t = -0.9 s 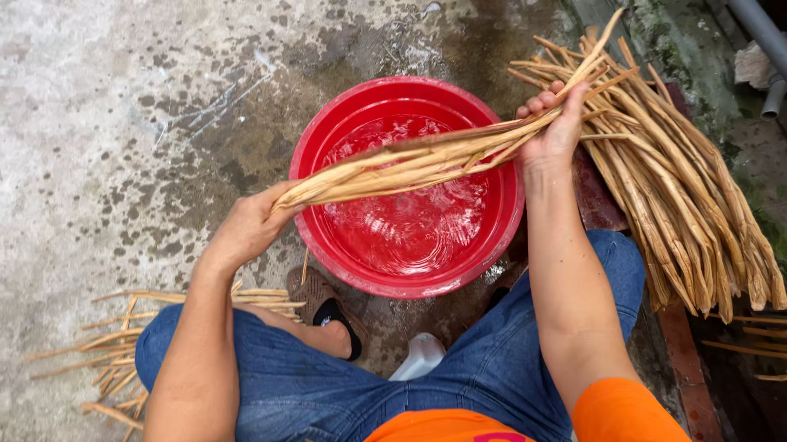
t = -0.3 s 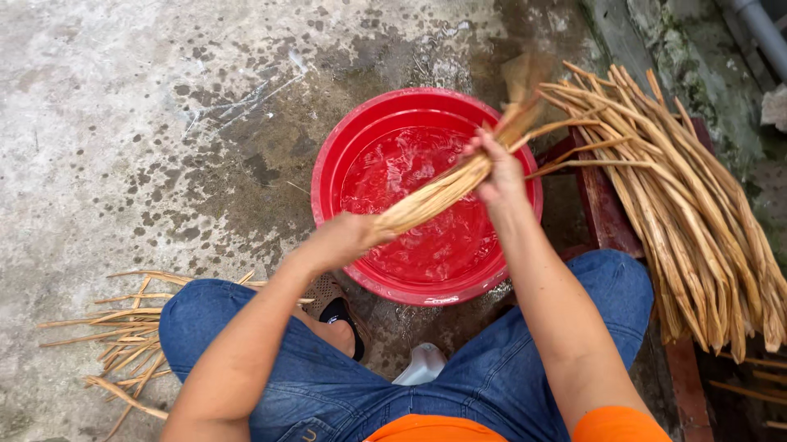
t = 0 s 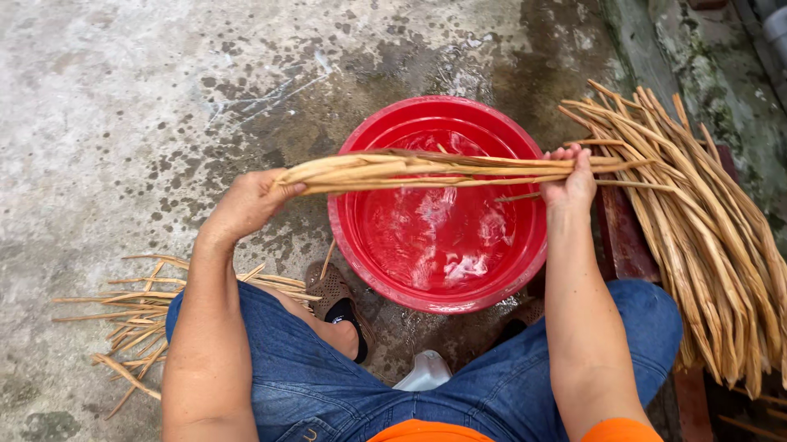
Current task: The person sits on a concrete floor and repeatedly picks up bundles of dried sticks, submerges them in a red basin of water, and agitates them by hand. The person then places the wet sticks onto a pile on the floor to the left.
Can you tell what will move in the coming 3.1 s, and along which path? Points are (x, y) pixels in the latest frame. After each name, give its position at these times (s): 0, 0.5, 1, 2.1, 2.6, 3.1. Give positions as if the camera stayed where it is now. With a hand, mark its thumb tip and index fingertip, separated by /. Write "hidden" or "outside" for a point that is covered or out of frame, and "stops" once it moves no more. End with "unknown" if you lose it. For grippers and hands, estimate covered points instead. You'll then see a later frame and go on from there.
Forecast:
bundle of dried tan sticks: (443, 171) (424, 161) (463, 207) (471, 238) (423, 193) (483, 259)
left hand: (304, 186)/(306, 188) (412, 197)/(411, 215) (397, 249)/(400, 245) (426, 283)/(430, 281) (425, 234)/(422, 245) (452, 317)/(441, 308)
right hand: (594, 138)/(576, 135) (420, 176)/(406, 180) (539, 147)/(528, 146) (539, 160)/(524, 164) (420, 190)/(400, 191) (520, 186)/(506, 184)

